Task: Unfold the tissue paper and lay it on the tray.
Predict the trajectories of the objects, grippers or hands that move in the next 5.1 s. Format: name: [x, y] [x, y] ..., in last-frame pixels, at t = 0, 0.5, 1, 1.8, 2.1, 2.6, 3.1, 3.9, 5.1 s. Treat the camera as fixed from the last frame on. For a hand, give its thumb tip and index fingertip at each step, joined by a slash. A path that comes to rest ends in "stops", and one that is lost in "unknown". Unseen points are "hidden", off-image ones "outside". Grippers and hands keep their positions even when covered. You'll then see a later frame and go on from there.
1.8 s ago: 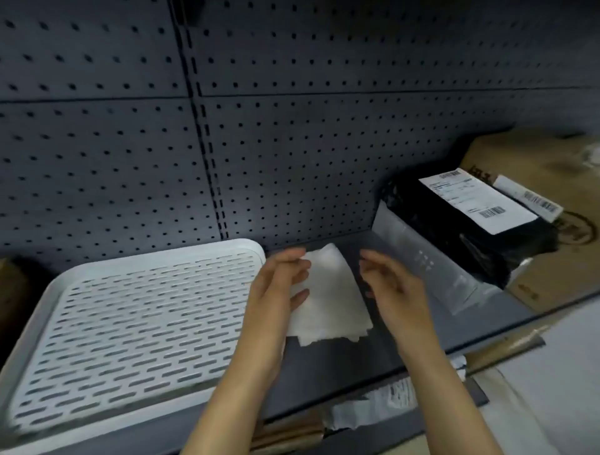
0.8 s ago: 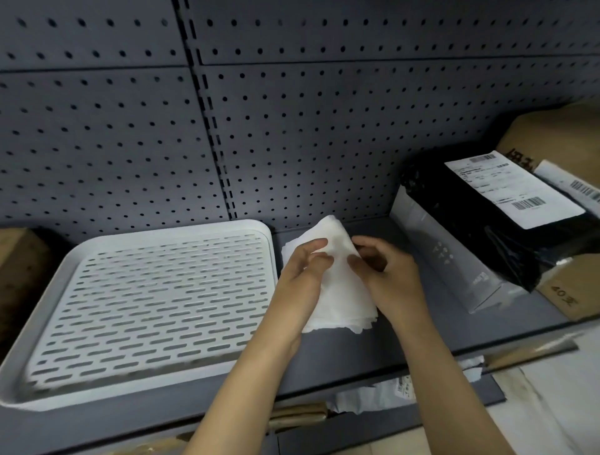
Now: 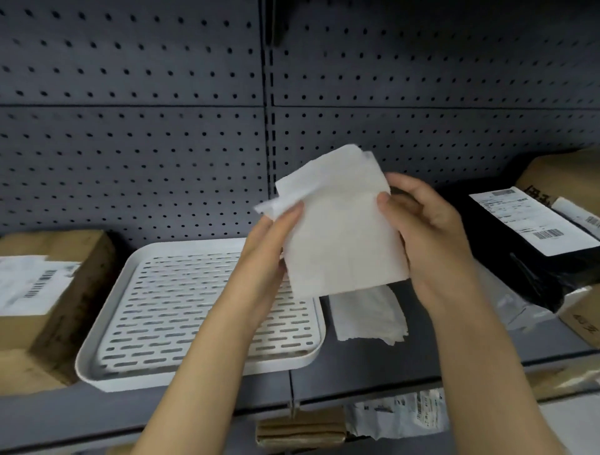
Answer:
white tissue paper sheet: [342, 225] [214, 229] [144, 207] [176, 245] [149, 254] [149, 262] [171, 201] [219, 300] [212, 317]
left hand: [300, 202]/[308, 198] [172, 210]/[204, 204] [140, 212]/[188, 212] [45, 199]/[70, 231] [97, 189]/[119, 212] [111, 194]/[167, 185] [58, 196]/[55, 206] [123, 230]/[108, 234] [179, 262]/[178, 249]
right hand: [379, 197]/[378, 178] [256, 195]/[264, 177] [132, 224]/[149, 227] [265, 188]/[266, 181] [206, 189]/[210, 137] [161, 176]/[162, 172] [249, 127]/[253, 134] [292, 224]/[298, 209] [224, 252]/[235, 214]

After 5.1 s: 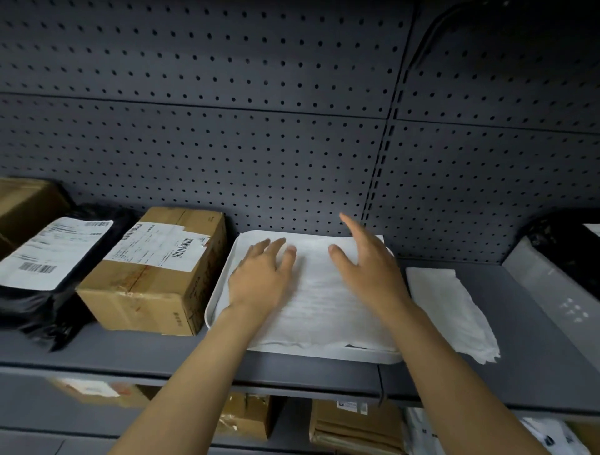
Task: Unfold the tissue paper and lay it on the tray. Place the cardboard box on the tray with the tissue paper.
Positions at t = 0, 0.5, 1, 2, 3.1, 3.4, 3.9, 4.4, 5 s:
white tissue paper sheet: [314, 300] [232, 325] stops
short cardboard box with white label: [157, 269] [157, 269] [157, 269] [178, 270] [273, 211] [319, 238] [331, 274] [336, 278] [365, 258]
left hand: [289, 248]/[282, 237] [147, 176]/[170, 162] outside/[4, 182] [108, 218]/[124, 209] [147, 168]/[143, 139] [238, 187]/[227, 165] [282, 237]/[267, 216] [275, 238]/[268, 223] outside
right hand: [334, 244]/[343, 212] [301, 175]/[293, 159] [144, 189]/[130, 171] [193, 243]/[198, 233] [268, 190]/[250, 163] [329, 210]/[306, 202] [349, 249]/[349, 230] [350, 236]/[365, 217] [107, 193]/[133, 151]

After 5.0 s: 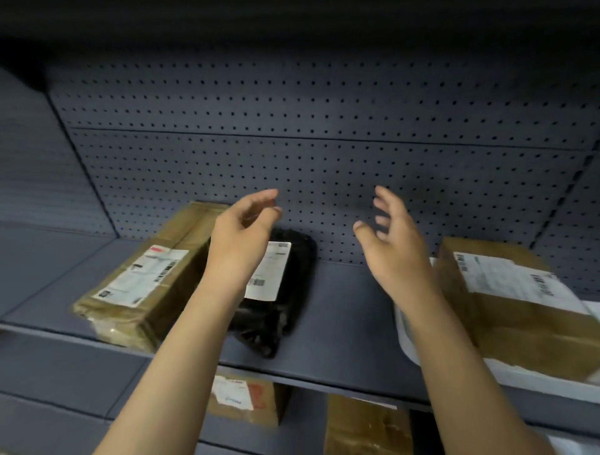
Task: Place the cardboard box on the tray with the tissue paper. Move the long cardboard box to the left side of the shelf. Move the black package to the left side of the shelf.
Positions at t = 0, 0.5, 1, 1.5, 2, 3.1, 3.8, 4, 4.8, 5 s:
long cardboard box: [155, 272] [155, 272] [163, 271] [149, 249] [47, 239] [49, 277] [29, 272] stops
small black package with white label: [209, 278] [209, 278] [209, 278] [209, 278] [209, 278] [209, 278] [209, 278] [209, 278] [185, 274] [181, 272]
left hand: [275, 209]/[281, 191] [118, 208]/[126, 195] [154, 255]/[160, 246] [119, 224]/[134, 223] outside/[12, 212] outside [63, 212]/[74, 194] [105, 221]/[115, 205] [169, 264]/[177, 247] [167, 262]/[175, 251]
right hand: [361, 218]/[377, 182] [193, 226]/[214, 195] [181, 249]/[212, 229] [153, 225]/[183, 205] [14, 210]/[61, 195] outside/[31, 232] [91, 229]/[106, 209] [134, 233]/[145, 215] [190, 270]/[205, 250] [189, 270]/[201, 250]

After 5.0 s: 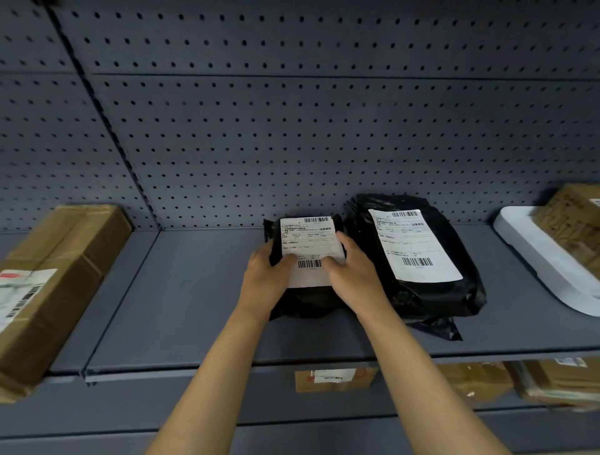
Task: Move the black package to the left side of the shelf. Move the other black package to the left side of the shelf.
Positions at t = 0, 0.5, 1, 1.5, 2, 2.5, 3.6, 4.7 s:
small black package with white label: [307, 263] [277, 230] [107, 231] outside [5, 264] stops
large black package with white label: [415, 253] [415, 253] [415, 253] [415, 253] [415, 253] [415, 253] [395, 255] [258, 224]
left hand: [295, 253]/[301, 238] [260, 216]/[262, 194] [70, 227]/[68, 205] outside outside [121, 201]/[135, 171] [395, 245]/[385, 218] [210, 210]/[236, 206]
right hand: [328, 259]/[326, 232] [294, 215]/[308, 184] [129, 218]/[140, 179] outside/[21, 216] [32, 241]/[45, 212] [180, 221]/[179, 186] [447, 248]/[448, 224] [289, 214]/[285, 182]

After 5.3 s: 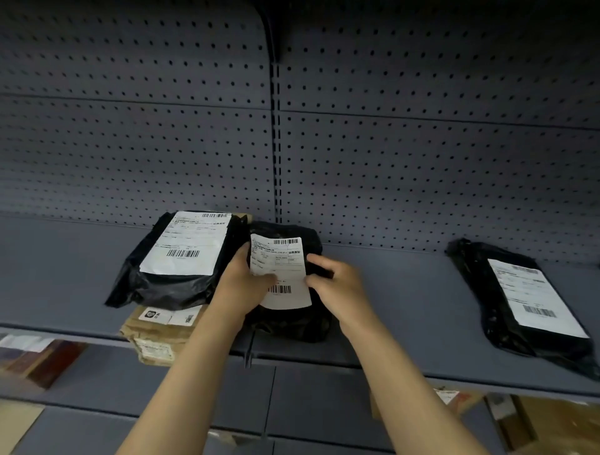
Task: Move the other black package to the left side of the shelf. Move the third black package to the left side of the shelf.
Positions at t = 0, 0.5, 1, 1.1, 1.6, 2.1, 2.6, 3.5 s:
large black package with white label: [283, 280] [295, 291] [263, 286] stops
slim black package with white label: [525, 305] [525, 305] [525, 305] [525, 305] [558, 306] [541, 303] [486, 256] [283, 274]
left hand: [271, 280]/[262, 246] [296, 268]/[288, 234] [446, 239]/[438, 211] [480, 242]/[467, 214] [532, 273]/[505, 250] [524, 299]/[515, 278] [464, 252]/[453, 229] [257, 273]/[244, 243]
right hand: [306, 278]/[306, 251] [319, 274]/[312, 252] [482, 253]/[477, 226] [523, 255]/[520, 230] [595, 289]/[583, 264] [569, 307]/[557, 284] [507, 254]/[497, 232] [303, 271]/[298, 252]

